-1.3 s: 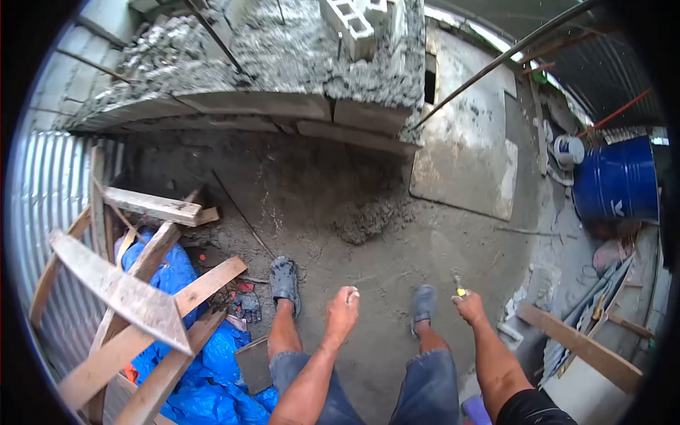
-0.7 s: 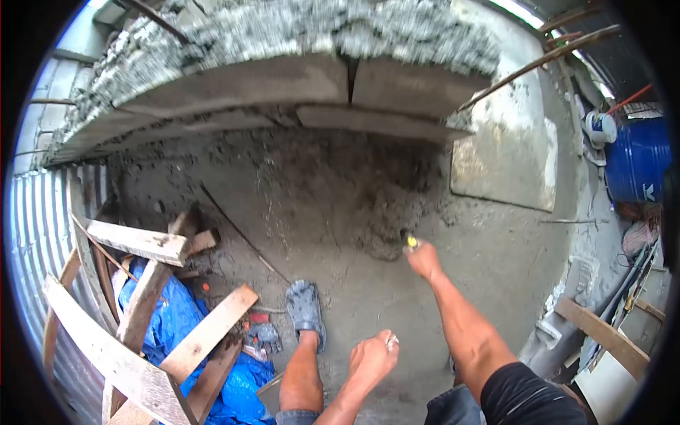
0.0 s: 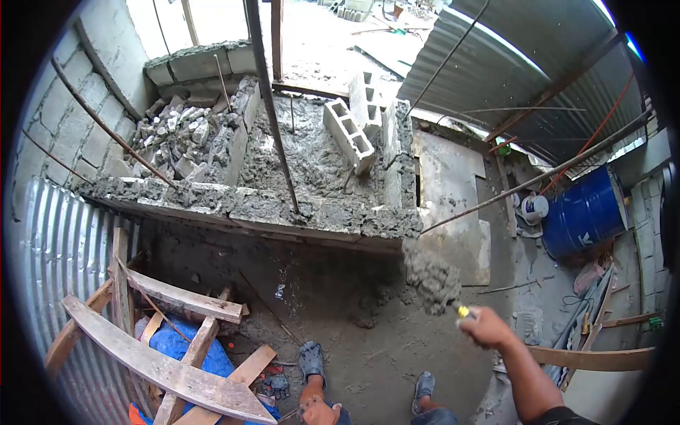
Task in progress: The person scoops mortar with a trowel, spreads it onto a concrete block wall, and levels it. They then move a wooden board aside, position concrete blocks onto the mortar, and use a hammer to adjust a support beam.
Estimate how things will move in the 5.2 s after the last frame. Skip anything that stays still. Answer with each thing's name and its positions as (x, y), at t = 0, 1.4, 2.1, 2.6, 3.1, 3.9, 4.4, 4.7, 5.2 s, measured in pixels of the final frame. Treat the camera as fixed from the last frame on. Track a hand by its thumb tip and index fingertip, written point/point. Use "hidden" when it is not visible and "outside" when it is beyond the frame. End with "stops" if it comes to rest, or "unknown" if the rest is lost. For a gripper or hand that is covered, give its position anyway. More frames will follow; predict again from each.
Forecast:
steel trowel with yellow handle: (444, 291) (425, 301) (407, 313) (399, 342) (359, 301) (344, 158) (400, 202) (336, 309) (340, 296)
left hand: (341, 407)/(317, 397) (383, 364)/(377, 361) (374, 363)/(370, 361) (373, 361)/(370, 360) (369, 373)/(369, 375) (369, 361)/(370, 362) (365, 356)/(367, 357) (371, 370)/(372, 371) (315, 346)/(314, 343)
right hand: (459, 323)/(465, 327) (430, 319)/(435, 316) (395, 326)/(399, 327) (389, 354)/(392, 354) (357, 313)/(360, 315) (376, 169)/(382, 168) (402, 243)/(405, 233) (351, 324)/(354, 318) (342, 306)/(348, 305)

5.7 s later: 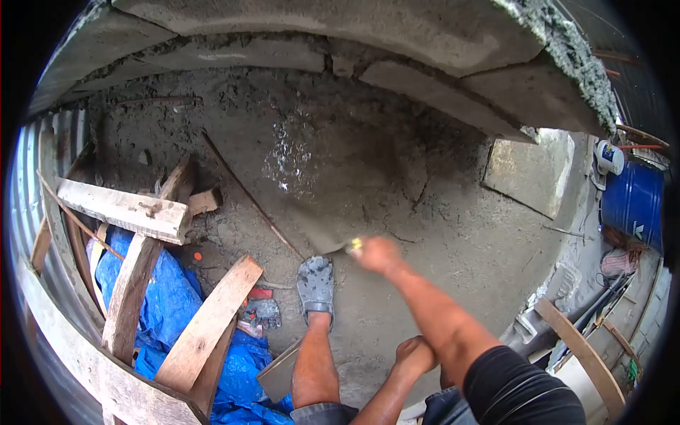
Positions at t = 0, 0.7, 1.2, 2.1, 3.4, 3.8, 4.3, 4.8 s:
steel trowel with yellow handle: (331, 236) (404, 239) (470, 264) (424, 181) hidden hidden hidden (491, 217)
left hand: (435, 346)/(432, 347) (438, 352)/(435, 352) (428, 352)/(425, 351) (431, 358)/(421, 356) outside outside outside (445, 332)/(425, 319)
right hand: (354, 249)/(364, 242) (435, 237)/(437, 231) (457, 293)/(457, 295) (389, 184)/(390, 188) unknown

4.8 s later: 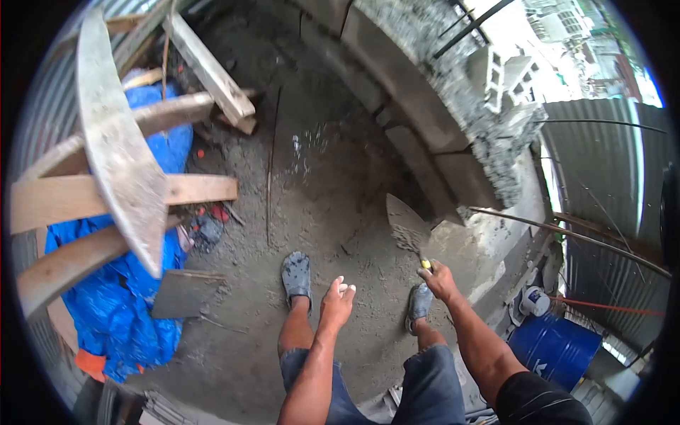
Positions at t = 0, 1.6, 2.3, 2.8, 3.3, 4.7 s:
steel trowel with yellow handle: (412, 236) (397, 206) (545, 106) (544, 55) (386, 229) (360, 226)
left hand: (351, 288)/(340, 278) (367, 274)/(360, 268) (326, 349)/(297, 335) (334, 353)/(306, 343) (333, 289)/(321, 277) (376, 289)/(371, 282)
right hand: (420, 275)/(427, 271) (401, 213)/(408, 211) (560, 137)/(558, 142) (559, 74)/(561, 80) (402, 257)/(409, 257) (375, 243)/(381, 242)

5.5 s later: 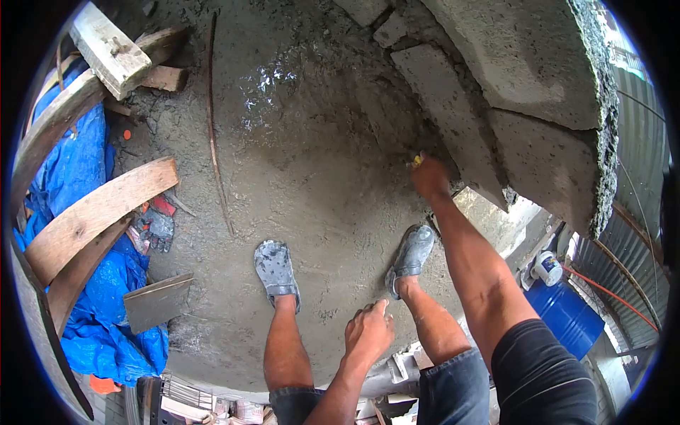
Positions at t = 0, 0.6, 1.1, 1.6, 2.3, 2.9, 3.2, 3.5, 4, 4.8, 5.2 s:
steel trowel with yellow handle: (398, 143) (485, 236) hidden hidden (373, 243) (430, 174) (421, 148) (389, 155) (383, 116) (605, 250) hidden
right hand: (411, 164)/(421, 158) (510, 294)/(519, 282) unknown

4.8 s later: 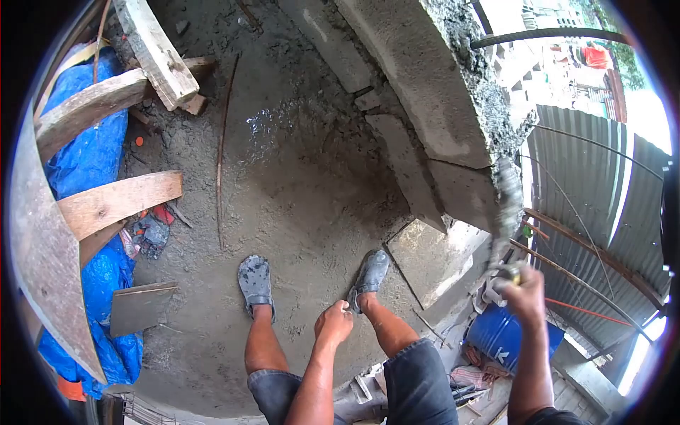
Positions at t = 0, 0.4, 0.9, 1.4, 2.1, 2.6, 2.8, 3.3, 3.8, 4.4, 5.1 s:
steel trowel with yellow handle: (506, 236) (563, 140) (298, 201) (344, 146) (561, 181) (501, 261) (463, 143) (402, 158) (412, 174) (350, 53) outside
left hand: (347, 314)/(344, 304) (346, 317)/(343, 308) (354, 314)/(353, 307) (362, 318)/(362, 311) unknown
right hand: (496, 279)/(500, 275) (562, 161)/(550, 168) (312, 221)/(320, 217) (350, 171)/(364, 167) (573, 226)/(552, 243) (507, 319)/(498, 319) (466, 200)/(463, 208) (406, 172)/(404, 192) (412, 185)/(414, 202) (347, 60)/(351, 83) outside

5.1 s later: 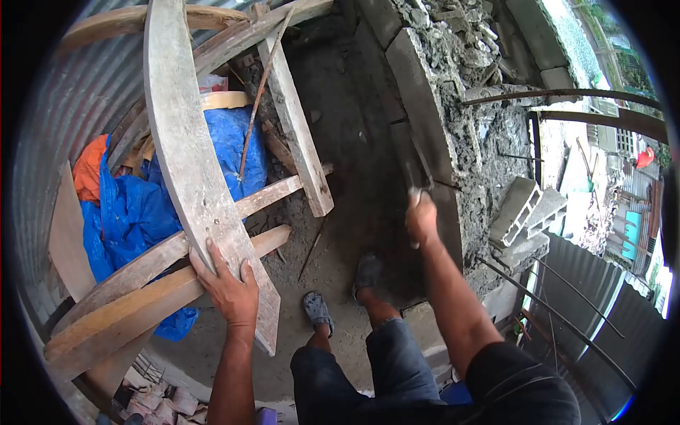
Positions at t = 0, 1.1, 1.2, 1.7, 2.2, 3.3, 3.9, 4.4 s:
steel trowel with yellow handle: (415, 178) (391, 111) (395, 138) (401, 149) (383, 248) (362, 197) (388, 279) (398, 297)
left hand: (243, 264)/(208, 241) (243, 262)/(209, 239) (242, 263)/(208, 239) (242, 263)/(207, 239) (243, 264)/(208, 241) (245, 262)/(221, 242) (227, 255)/(205, 234) (209, 245)/(190, 225)
right hand: (412, 200)/(412, 209) (384, 122)/(386, 130) (389, 144)/(388, 151) (389, 186)/(394, 185) (386, 266)/(388, 268) (351, 223)/(354, 222) (388, 287)/(390, 287) (392, 306)/(394, 306)

